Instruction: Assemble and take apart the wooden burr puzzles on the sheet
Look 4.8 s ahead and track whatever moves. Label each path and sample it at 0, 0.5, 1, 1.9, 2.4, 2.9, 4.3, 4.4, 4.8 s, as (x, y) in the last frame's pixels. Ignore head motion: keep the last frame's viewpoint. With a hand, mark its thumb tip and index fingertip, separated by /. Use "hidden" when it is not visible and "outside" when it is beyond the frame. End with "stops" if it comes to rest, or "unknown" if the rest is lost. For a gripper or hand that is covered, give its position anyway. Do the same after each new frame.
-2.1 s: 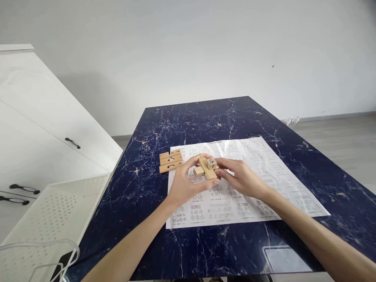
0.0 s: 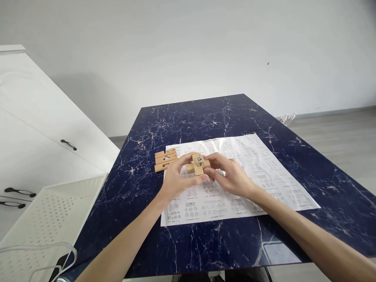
pale notched wooden block: (197, 164) (184, 153) (188, 159) (187, 168) (184, 164) (181, 161) stops
pale notched wooden block marked 3: (200, 161) (199, 164) (209, 153) (208, 155) (202, 160) (205, 166) (202, 163) (197, 159) (185, 156)
pale notched wooden block: (192, 168) (203, 165) (203, 155) (202, 158) (207, 162) (210, 167) (197, 158) (208, 160) (204, 160)
left hand: (209, 176)/(205, 157) (192, 160)/(190, 146) (201, 165)/(188, 153) (202, 169)/(192, 151) (200, 166)/(198, 170) (203, 169)/(201, 179) (203, 167)/(193, 176) (198, 163)/(191, 172) (188, 157)/(185, 160)
right hand: (206, 169)/(204, 165) (203, 171)/(202, 167) (211, 154)/(211, 156) (210, 156)/(210, 159) (205, 169)/(202, 171) (211, 177)/(209, 188) (204, 167)/(210, 171) stops

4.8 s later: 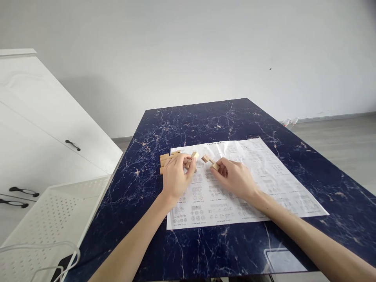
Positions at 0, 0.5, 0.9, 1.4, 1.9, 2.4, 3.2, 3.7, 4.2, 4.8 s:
pale notched wooden block marked 3: (192, 158) (195, 166) (196, 166) (194, 168) (193, 167) (187, 172) stops
pale notched wooden block: (210, 162) (205, 170) (199, 174) (194, 176) (190, 179) (185, 181) stops
left hand: (194, 159)/(191, 162) (204, 169)/(196, 161) (204, 172)/(197, 160) (196, 169)/(196, 162) (192, 173)/(199, 164) (211, 190)/(218, 193) (217, 199)/(220, 204) stops
right hand: (212, 169)/(218, 173) (209, 175)/(207, 173) (209, 178)/(204, 174) (208, 179)/(201, 179) (208, 178)/(202, 180) (212, 182)/(208, 185) (212, 180)/(205, 181) stops

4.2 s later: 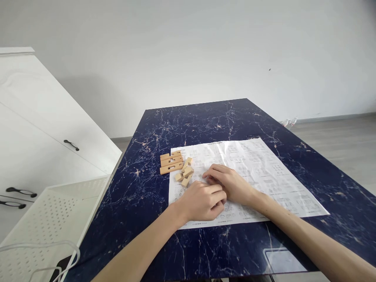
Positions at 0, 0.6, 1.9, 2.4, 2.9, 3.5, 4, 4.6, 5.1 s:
flat slotted wooden plank marked 2: (172, 168) (172, 168) (172, 168) (172, 168) (179, 165) stops
flat notched wooden plank marked 1: (171, 161) (171, 161) (171, 161) (171, 161) (181, 160) stops
left hand: (219, 200)/(221, 204) (218, 200)/(221, 204) (217, 195)/(220, 201) (173, 151)/(175, 152) (175, 152)/(171, 154) (176, 152)/(170, 157) (178, 152)/(172, 158) (178, 152)/(173, 160) (180, 152)/(173, 162)

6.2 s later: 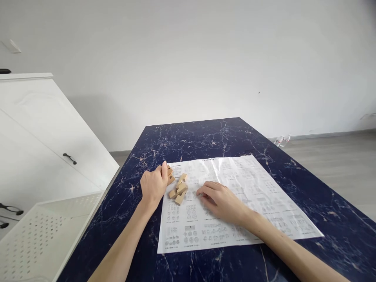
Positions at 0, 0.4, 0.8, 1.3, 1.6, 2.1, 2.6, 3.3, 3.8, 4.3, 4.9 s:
flat slotted wooden plank marked 2: (170, 179) (184, 192) (203, 205) (205, 187) (205, 187) (208, 183) (210, 182) (214, 177) (217, 172) (218, 173) (215, 173)
flat notched wooden plank marked 1: (169, 172) (181, 181) (201, 190) (195, 184) (193, 184) (196, 186) (197, 187) (191, 185) (197, 187) (200, 188) (206, 184)
flat notched wooden plank: (167, 168) (180, 175) (186, 178) (192, 183) (190, 182) (197, 192) (201, 190) (204, 192) (204, 192) hidden hidden
left hand: (165, 164)/(164, 177) (173, 168)/(177, 192) (199, 179)/(198, 202) (202, 183)/(199, 193) (200, 182)/(196, 191) (203, 188)/(201, 180) (207, 192)/(202, 176) (203, 180)/(200, 175) (204, 181)/(210, 178) (209, 186)/(212, 186) (209, 182)/(207, 195)
right hand: (203, 196)/(196, 197) (193, 213)/(193, 207) (198, 218)/(207, 214) (202, 183)/(208, 196) (202, 183)/(211, 194) (207, 184)/(217, 193) (208, 178)/(213, 186) (212, 169)/(215, 181) (217, 164)/(217, 176) (218, 164)/(212, 175) (217, 164)/(204, 174)

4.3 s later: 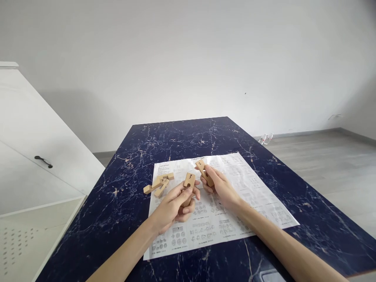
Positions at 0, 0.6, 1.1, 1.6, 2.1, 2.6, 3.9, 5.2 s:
flat slotted wooden plank marked 2: (205, 173) (202, 173) (201, 174) (201, 175) (201, 176) (201, 177) (197, 179) (199, 174)
flat notched wooden plank marked 1: (187, 190) (194, 185) (193, 183) (193, 186) (193, 186) (194, 187) (193, 189) (194, 185)
left hand: (196, 187)/(200, 187) (196, 183)/(194, 197) (196, 183)/(194, 196) (196, 188)/(199, 196) (196, 188)/(199, 197) (196, 189)/(198, 198) (197, 191)/(197, 203) (194, 187)/(196, 197)
right hand: (205, 164)/(200, 175) (204, 165)/(192, 175) (202, 167)/(192, 179) (206, 166)/(192, 177) (205, 168)/(191, 172) (206, 169)/(192, 168) (200, 175)/(187, 173) (201, 169)/(190, 169)

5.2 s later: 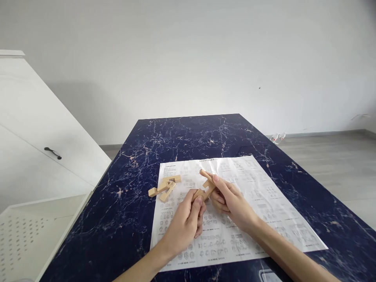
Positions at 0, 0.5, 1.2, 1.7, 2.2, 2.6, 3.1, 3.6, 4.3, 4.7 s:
flat slotted wooden plank marked 2: (210, 180) (209, 180) (203, 193) (203, 194) (203, 195) (198, 191) (186, 185) (192, 189) (225, 226) (227, 229)
flat notched wooden plank marked 1: (204, 193) (203, 193) (208, 188) (209, 189) (210, 190) (200, 184) (187, 178) (196, 181) (231, 219) (234, 224)
flat notched wooden plank: hidden hidden hidden hidden (183, 202) (192, 199) (201, 197) (208, 196) (219, 195) (227, 207)
left hand: (205, 196)/(206, 206) (205, 195)/(205, 206) (205, 198)/(208, 203) (205, 199)/(210, 201) (207, 201)/(211, 202) (198, 194)/(200, 201) (188, 187)/(190, 195) (194, 191)/(197, 204) (223, 220)/(224, 234) (224, 226)/(221, 239)
right hand: (213, 176)/(199, 173) (212, 177)/(197, 176) (204, 186)/(193, 201) (207, 187)/(197, 205) (207, 188)/(198, 208) (215, 184)/(198, 191) (198, 203)/(195, 195) (201, 196)/(203, 200) (214, 177)/(212, 188) (212, 183)/(212, 194)

